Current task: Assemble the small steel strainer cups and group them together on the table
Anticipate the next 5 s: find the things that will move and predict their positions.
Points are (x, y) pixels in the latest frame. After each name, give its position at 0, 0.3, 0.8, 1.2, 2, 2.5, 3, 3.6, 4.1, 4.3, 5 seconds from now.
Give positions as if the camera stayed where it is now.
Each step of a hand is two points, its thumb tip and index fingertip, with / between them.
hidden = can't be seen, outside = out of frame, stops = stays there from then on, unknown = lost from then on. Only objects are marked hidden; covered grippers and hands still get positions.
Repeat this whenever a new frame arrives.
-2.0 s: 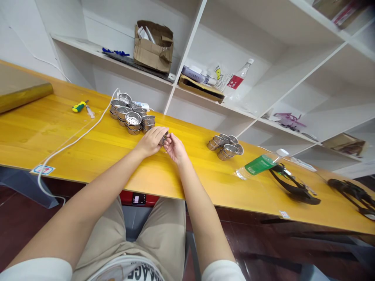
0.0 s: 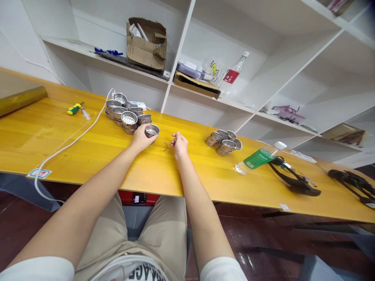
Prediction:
left hand: (156, 135)/(151, 127) (156, 136)/(151, 126) (156, 134)/(150, 122) (151, 128)/(142, 133) (158, 137)/(152, 117) (158, 136)/(152, 122) (153, 134)/(148, 142) (148, 130)/(149, 131) (147, 132)/(148, 133) (148, 133)/(148, 134) (154, 135)/(151, 128)
right hand: (177, 130)/(174, 136) (174, 133)/(171, 137) (173, 139)/(172, 142) (174, 141)/(175, 143) (176, 142)/(174, 140) (178, 142)/(175, 142) (172, 145)/(172, 146) (172, 147)/(174, 146) unknown

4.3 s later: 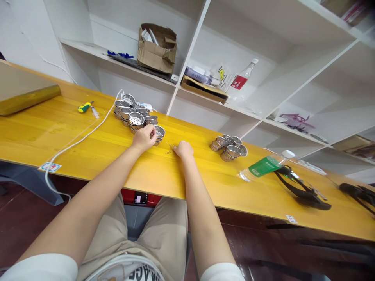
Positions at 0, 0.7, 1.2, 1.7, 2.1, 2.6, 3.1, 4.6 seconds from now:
small steel strainer cup: (159, 133) (158, 132) (155, 131) (154, 131) (152, 129) (156, 129) (161, 136) (166, 145)
thin curved wire handle: hidden hidden (176, 147) (174, 147) (175, 144) (176, 144) (177, 136) hidden
left hand: (154, 134)/(154, 135) (160, 137)/(157, 129) (159, 137)/(154, 135) (157, 135)/(153, 135) (156, 135)/(152, 135) (157, 135)/(153, 129) (162, 143)/(161, 126) (165, 151)/(172, 137)
right hand: (174, 148)/(179, 147) (180, 143)/(179, 143) (177, 141)/(176, 141) (175, 137)/(177, 141) (177, 138)/(176, 142) (176, 135)/(177, 142) (180, 130)/(180, 139) (169, 137)/(175, 146)

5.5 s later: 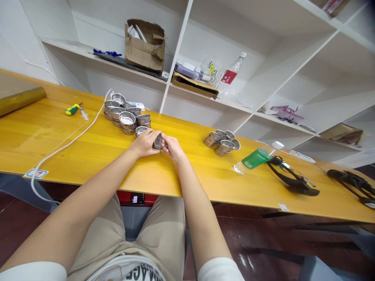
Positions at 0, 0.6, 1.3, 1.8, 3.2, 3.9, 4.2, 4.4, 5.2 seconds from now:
small steel strainer cup: (158, 142) (173, 137) (171, 140) (172, 141) (162, 137) stops
small steel strainer cup: (141, 131) (146, 133) (148, 136) (149, 137) (150, 135) (150, 135) (150, 134) (150, 133) (154, 138)
left hand: (160, 147)/(164, 133) (151, 137)/(149, 132) (152, 140)/(150, 135) (153, 141)/(151, 134) (155, 139)/(152, 130) (155, 138)/(152, 130) (154, 137)/(151, 127) (154, 138)/(150, 124) (155, 145)/(156, 128)
right hand: (161, 133)/(165, 142) (178, 138)/(178, 140) (176, 142)/(178, 141) (178, 144)/(179, 140) (165, 142)/(168, 147) (165, 145)/(165, 145) (161, 140)/(163, 140) (161, 140)/(164, 139) (165, 131)/(166, 135)

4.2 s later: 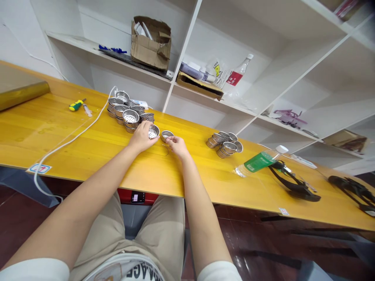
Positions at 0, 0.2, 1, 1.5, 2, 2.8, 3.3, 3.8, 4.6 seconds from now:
small steel strainer cup: (153, 133) (153, 132) (157, 137) (157, 138) (161, 140) (161, 138) (176, 130) (169, 132) (169, 132)
left hand: (157, 136)/(155, 126) (157, 137)/(154, 123) (158, 144)/(159, 127) (158, 145)/(161, 130) (163, 147)/(166, 134) (164, 145)/(164, 128) (157, 138)/(154, 127) (156, 143)/(154, 130) (157, 144)/(155, 131)
right hand: (164, 139)/(166, 140) (164, 139)/(167, 138) (168, 130)/(170, 134) (166, 130)/(167, 136) (166, 131)/(170, 142) (161, 135)/(167, 139) (178, 128)/(181, 136) (174, 134)/(174, 140) (166, 146)/(166, 147)

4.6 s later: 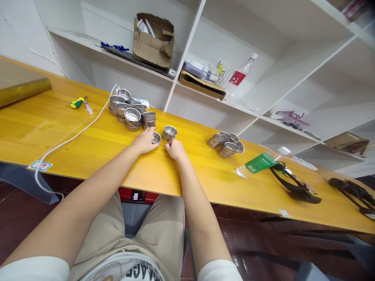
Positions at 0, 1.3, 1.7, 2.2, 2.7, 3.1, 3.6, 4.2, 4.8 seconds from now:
small steel strainer cup: (155, 138) (160, 139) (161, 140) (164, 143) (163, 142) (163, 142) (165, 139) stops
left hand: (158, 143)/(157, 129) (160, 146)/(163, 131) (161, 147)/(165, 133) (164, 149)/(170, 137) (164, 150)/(169, 132) (164, 149)/(170, 132) (167, 147)/(167, 127) stops
right hand: (167, 145)/(167, 146) (169, 133)/(170, 137) (168, 133)/(170, 138) (168, 132)/(173, 142) (167, 133)/(173, 143) (166, 132)/(171, 143) (164, 137)/(170, 139) stops

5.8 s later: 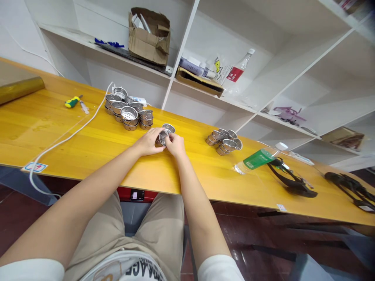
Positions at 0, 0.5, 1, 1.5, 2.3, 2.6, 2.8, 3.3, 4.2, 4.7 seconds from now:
small steel strainer cup: hidden hidden hidden hidden (168, 132) (167, 133) (165, 133) (141, 129) stops
small steel strainer cup: (168, 128) (168, 128) (168, 128) (168, 128) (168, 128) (168, 130) (166, 129) (143, 127) stops
small steel strainer cup: (162, 138) (162, 137) (163, 138) (162, 137) (169, 125) (169, 126) (167, 126) (145, 126) (144, 122) (141, 122)
left hand: (163, 146)/(167, 130) (164, 145)/(165, 129) (164, 146)/(166, 131) (165, 145)/(165, 128) (156, 134)/(155, 129) (157, 135)/(156, 131) (158, 139)/(156, 140) (152, 147)/(151, 148) (136, 136)/(137, 131) (136, 136)/(135, 126)
right hand: (165, 137)/(166, 140) (162, 136)/(164, 139) (160, 140)/(164, 139) (167, 138)/(165, 141) (162, 130)/(173, 122) (162, 132)/(168, 130) (160, 132)/(166, 132) (150, 131)/(157, 125) (143, 129)/(139, 128) (143, 127)/(137, 127)

